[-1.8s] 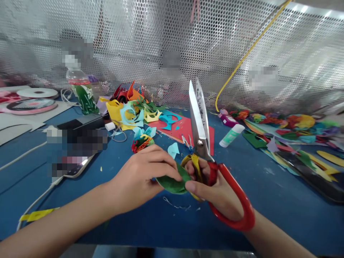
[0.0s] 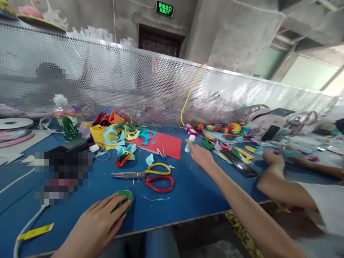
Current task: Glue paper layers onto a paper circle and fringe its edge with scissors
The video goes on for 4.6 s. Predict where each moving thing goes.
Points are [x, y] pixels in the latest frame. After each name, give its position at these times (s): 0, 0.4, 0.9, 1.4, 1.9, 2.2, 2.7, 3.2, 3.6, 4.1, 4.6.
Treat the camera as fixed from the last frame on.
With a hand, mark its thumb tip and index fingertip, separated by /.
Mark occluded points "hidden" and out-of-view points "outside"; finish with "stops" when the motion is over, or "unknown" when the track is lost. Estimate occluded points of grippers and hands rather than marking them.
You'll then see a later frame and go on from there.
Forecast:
layered green and red paper circle: [123, 200] [124, 206] [124, 206] [124, 206] [124, 206] [124, 206] [124, 206] [124, 206] [124, 206] [124, 206] [123, 230]
white and green glue stick: [190, 143] [189, 144] [145, 189] [156, 172] [165, 159] [168, 155] [167, 137] [118, 138] [104, 142] [105, 149] [105, 149]
left hand: [119, 213]/[132, 202] [130, 216]/[134, 200] [131, 237]/[131, 216] [131, 234]/[130, 220] [138, 231]/[136, 206] [138, 233]/[137, 202] [136, 254]/[140, 204] [137, 247]/[134, 210] [138, 249]/[134, 214] [134, 245]/[137, 211] [113, 243]/[132, 224]
right hand: [186, 154]/[187, 149] [188, 150]/[190, 145] [139, 195]/[146, 194] unknown

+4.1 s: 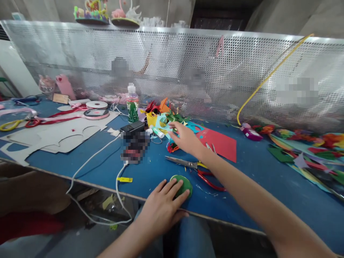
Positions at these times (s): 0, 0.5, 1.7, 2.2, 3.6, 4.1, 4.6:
layered green and red paper circle: [181, 187] [184, 201] [198, 153] [186, 140] [186, 136] [184, 141] [185, 145]
scissors with red and yellow handles: [197, 167] [197, 167] [197, 167] [197, 165] [209, 165] [210, 164] [210, 169]
left hand: [189, 216]/[191, 191] [177, 206]/[192, 199] [191, 155]/[203, 157] [189, 137]/[186, 134] [191, 138]/[185, 130] [191, 145]/[185, 134] [191, 147]/[179, 147]
right hand: [167, 131]/[167, 126] [207, 164]/[204, 167] [209, 174]/[207, 163] [208, 173]/[212, 170] [202, 172]/[193, 168] [207, 164]/[196, 169] [193, 165]/[195, 171]

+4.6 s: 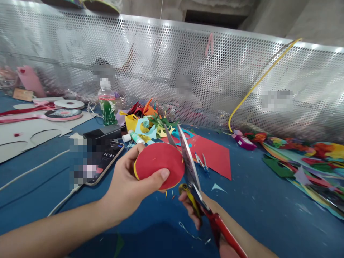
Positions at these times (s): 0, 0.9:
scissors with red and yellow handles: [198, 198] [204, 193]
right hand: [176, 189]/[179, 199] [186, 194]/[195, 209]

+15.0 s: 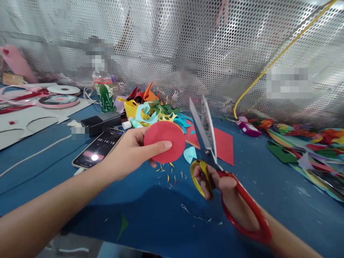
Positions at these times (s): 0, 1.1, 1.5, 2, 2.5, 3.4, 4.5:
layered green and red paper circle: [164, 142] [168, 181] [168, 181] [168, 181] [168, 181] [181, 140] [176, 150]
scissors with red and yellow handles: [213, 163] [228, 153] [225, 151] [227, 148] [222, 145] [206, 167] [206, 174]
small paper sliver: hidden [185, 160] [185, 154] [161, 128] hidden hidden hidden
left hand: [172, 147]/[171, 147] [182, 162]/[184, 161] [185, 162]/[182, 154] [164, 132]/[162, 127] [172, 180]/[159, 164] [180, 140]/[176, 132] [182, 151]/[159, 149]
right hand: [236, 173]/[193, 172] [245, 159]/[204, 163] [247, 162]/[205, 167] [246, 156]/[199, 156] [239, 154]/[202, 158] [216, 189]/[185, 175] [229, 209]/[188, 187]

